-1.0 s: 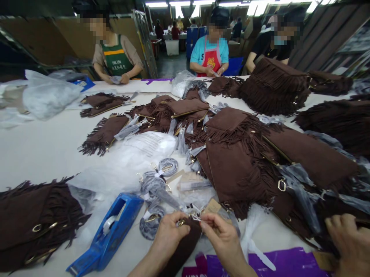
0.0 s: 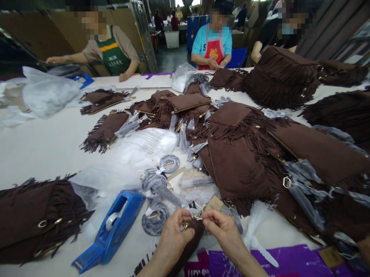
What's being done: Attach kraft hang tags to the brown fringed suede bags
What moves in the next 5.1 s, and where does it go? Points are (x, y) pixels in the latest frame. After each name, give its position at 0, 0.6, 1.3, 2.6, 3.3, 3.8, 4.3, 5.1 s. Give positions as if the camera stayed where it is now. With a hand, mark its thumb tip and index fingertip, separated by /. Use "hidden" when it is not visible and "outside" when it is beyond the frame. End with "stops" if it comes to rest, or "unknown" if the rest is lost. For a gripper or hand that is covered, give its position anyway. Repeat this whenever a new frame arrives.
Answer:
brown fringed suede bag: (190, 245) (190, 247) (191, 246) (189, 252) (188, 251) (188, 253) (185, 255) (184, 259)
left hand: (192, 232)/(191, 218) (193, 236)/(196, 219) (194, 235)/(196, 220) (184, 215)/(187, 225) (177, 210)/(182, 221) (194, 217)/(192, 223) (189, 221)/(190, 221) (192, 216)/(193, 221)
right hand: (204, 221)/(201, 222) (202, 220)/(199, 223) (202, 221)/(201, 222) (205, 219)/(201, 222) (193, 218)/(192, 227) (191, 212)/(191, 220) (196, 207)/(194, 214) (220, 241)/(219, 242)

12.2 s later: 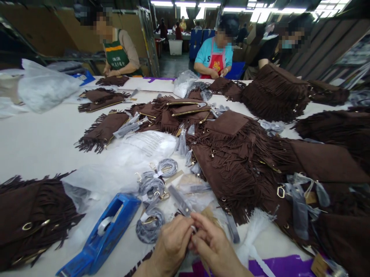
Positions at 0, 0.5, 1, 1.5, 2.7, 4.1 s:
brown fringed suede bag: (159, 262) (168, 262) (165, 265) (159, 267) (151, 267) (148, 270)
kraft hang tag with string: (199, 233) (211, 231) (213, 233) (207, 235) (200, 243) hidden
left hand: (189, 227)/(197, 226) (191, 226)/(191, 234) (188, 232)/(189, 228) (188, 233)/(191, 230) (186, 240)/(186, 238) (187, 227)/(187, 234)
right hand: (194, 238)/(187, 217) (209, 224)/(205, 228) (207, 229)/(204, 233) (200, 227)/(199, 233) (192, 236)/(191, 244) (187, 224)/(188, 227)

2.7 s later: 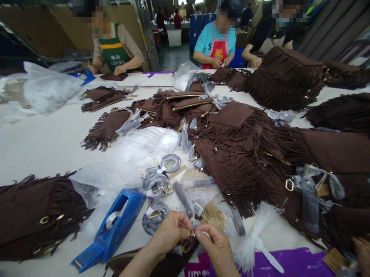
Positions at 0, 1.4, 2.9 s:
kraft hang tag with string: (204, 236) hidden (204, 252)
left hand: (190, 234)/(190, 232) (191, 222)/(190, 228) (185, 219)/(185, 224)
right hand: (196, 230)/(195, 238) (190, 218)/(191, 222) (202, 250)/(198, 254)

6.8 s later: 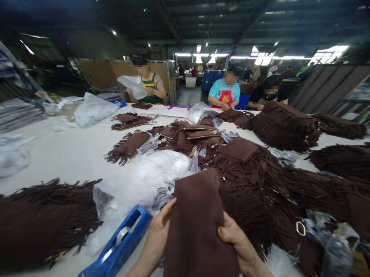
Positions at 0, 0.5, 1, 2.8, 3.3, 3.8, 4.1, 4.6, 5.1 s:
brown fringed suede bag: (198, 227) (174, 251) outside (155, 273) outside outside outside outside outside
kraft hang tag with string: hidden hidden (215, 254) hidden (231, 257) (220, 259) (218, 263) (216, 264) (209, 264)
left hand: (175, 212)/(175, 201) (167, 232)/(163, 231) outside/(182, 262) (191, 270)/(194, 275) (197, 249)/(202, 243) (201, 238)/(202, 243) (194, 246)/(198, 255) (200, 270)/(202, 262) (197, 269)/(201, 258)

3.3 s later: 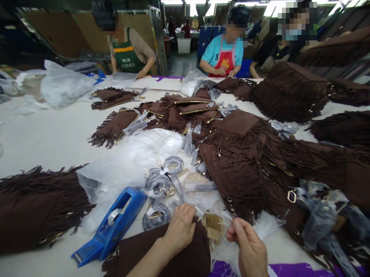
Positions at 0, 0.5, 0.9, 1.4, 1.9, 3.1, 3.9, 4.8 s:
brown fringed suede bag: (162, 252) (169, 253) (167, 260) (164, 263) (151, 254) (161, 267) stops
kraft hang tag with string: (223, 229) (212, 230) (210, 234) (208, 235) (201, 236) (202, 242) (198, 245) hidden
left hand: (190, 223)/(195, 217) (194, 213)/(195, 216) (187, 220)/(191, 228) (192, 242)/(195, 234) (190, 240)/(194, 231) (188, 246)/(189, 236) (188, 245)/(188, 237) (186, 244)/(189, 240)
right hand: (233, 222)/(229, 225) (211, 229)/(206, 236) (209, 230)/(204, 237) (208, 233)/(201, 239) (202, 232)/(197, 240) (203, 239)/(196, 245) (199, 244)/(198, 249) (200, 250)/(192, 251)

